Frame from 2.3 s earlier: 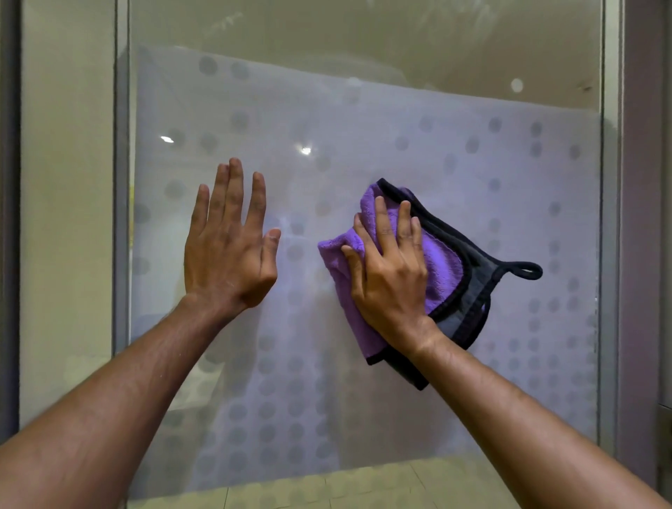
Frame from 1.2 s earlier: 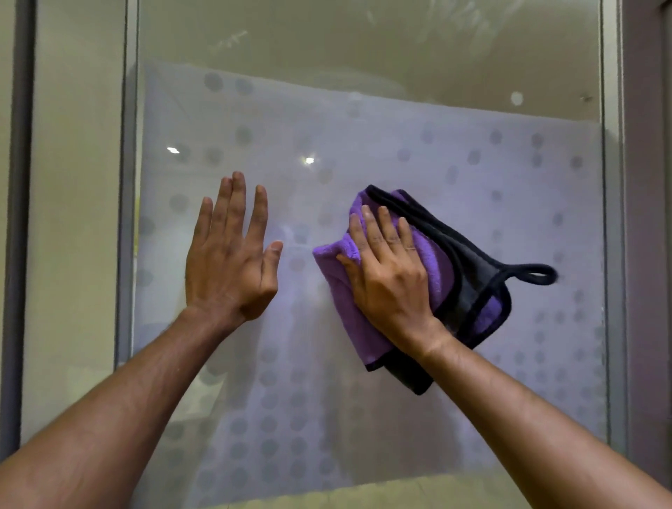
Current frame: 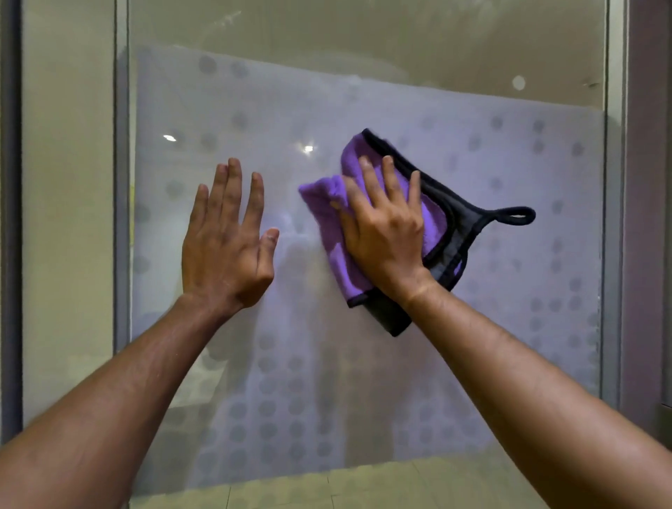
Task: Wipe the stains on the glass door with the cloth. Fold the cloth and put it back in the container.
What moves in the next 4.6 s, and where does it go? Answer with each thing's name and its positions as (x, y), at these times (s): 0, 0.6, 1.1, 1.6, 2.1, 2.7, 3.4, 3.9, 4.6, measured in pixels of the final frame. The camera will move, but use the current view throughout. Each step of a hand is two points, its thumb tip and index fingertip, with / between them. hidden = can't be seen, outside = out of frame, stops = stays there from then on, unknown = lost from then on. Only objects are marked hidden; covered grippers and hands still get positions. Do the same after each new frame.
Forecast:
purple and black cloth: (397, 229) (424, 294) (399, 314) (359, 354) (182, 443) (153, 447) outside hidden hidden
left hand: (272, 227)/(249, 170) (270, 228)/(250, 170) (273, 248)/(249, 189) (276, 286)/(276, 276) (214, 313)/(236, 303) (133, 317)/(156, 304) outside unknown
right hand: (355, 193)/(363, 175) (373, 268)/(377, 246) (351, 279)/(360, 254) (314, 308)/(327, 274) (246, 371)/(278, 331) (259, 393)/(271, 388) outside/(170, 507) outside unknown

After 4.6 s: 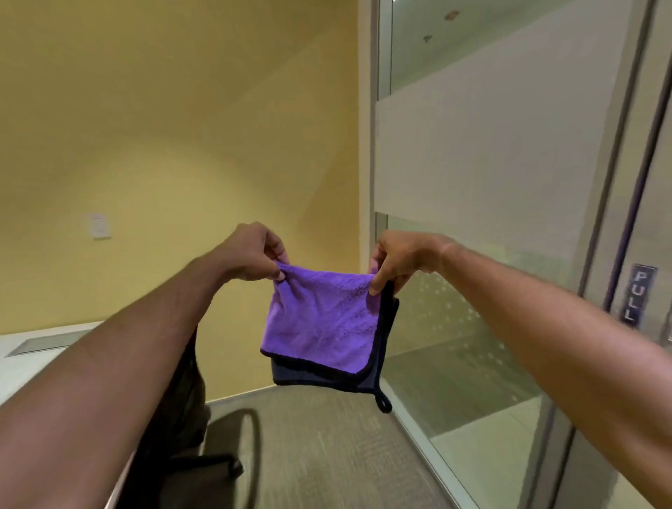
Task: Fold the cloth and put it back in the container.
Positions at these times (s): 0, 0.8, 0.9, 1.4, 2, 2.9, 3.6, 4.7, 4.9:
purple and black cloth: (329, 327) (46, 382) (32, 383) (28, 336) (10, 305) (6, 294) (20, 306) (17, 312) (17, 324)
left hand: (267, 279)/(277, 271) outside outside outside outside/(2, 261) outside outside/(8, 254) outside outside
right hand: (371, 294)/(370, 282) (107, 328)/(99, 324) (94, 329)/(87, 326) (65, 287)/(48, 295) (17, 258)/(14, 248) outside (17, 291)/(36, 243) (44, 315)/(55, 305) (51, 325)/(57, 314)

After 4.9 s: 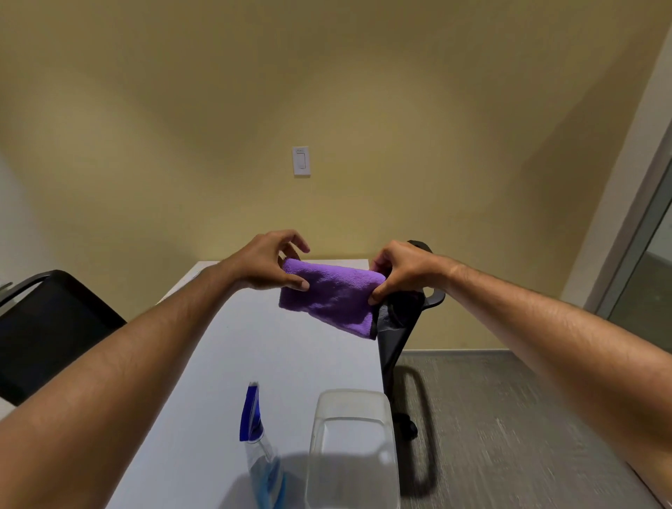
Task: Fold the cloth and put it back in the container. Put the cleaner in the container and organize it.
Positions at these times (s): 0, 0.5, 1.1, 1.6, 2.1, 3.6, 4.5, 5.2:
purple and black cloth: (338, 298) (343, 334) (357, 369) (352, 398) (352, 414) (354, 424) stops
left hand: (306, 288)/(306, 254) (309, 326)/(307, 306) (336, 357)/(324, 353) (341, 391)/(326, 389) (331, 409)/(325, 400) (347, 462)/(326, 397) outside/(265, 497) (242, 474)/(253, 435)
right hand: (371, 304)/(376, 290) (370, 328)/(373, 319) (376, 360)/(388, 359) (367, 389)/(378, 390) (377, 398)/(378, 399) (345, 449)/(377, 401) outside/(324, 472) (244, 481)/(285, 453)

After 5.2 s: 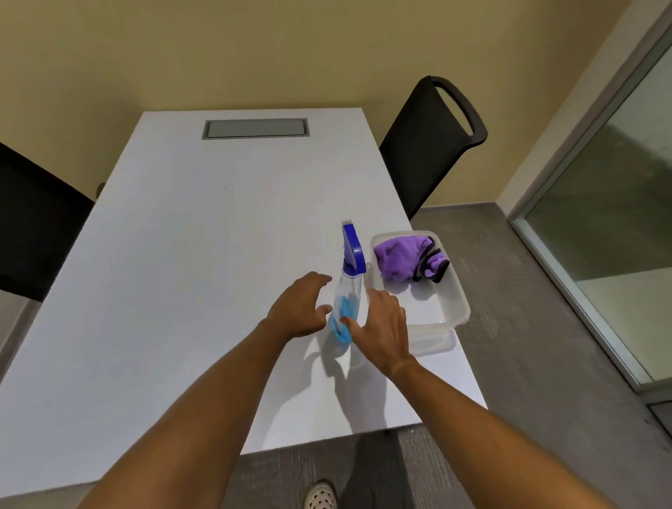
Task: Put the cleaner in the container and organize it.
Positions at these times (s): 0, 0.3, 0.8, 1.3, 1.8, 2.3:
spray bottle of blue cleaner: (349, 289) (349, 287) (357, 287) (395, 249) (445, 239) (442, 272)
left hand: (333, 308)/(329, 277) (334, 302)/(337, 282) (344, 301)/(342, 281) (378, 275)/(382, 243) (435, 264)/(423, 240) (436, 293)/(423, 272)
right hand: (340, 312)/(367, 287) (335, 307)/(357, 291) (344, 307)/(363, 288) (398, 278)/(394, 248) (449, 261)/(440, 235) (449, 292)/(439, 268)

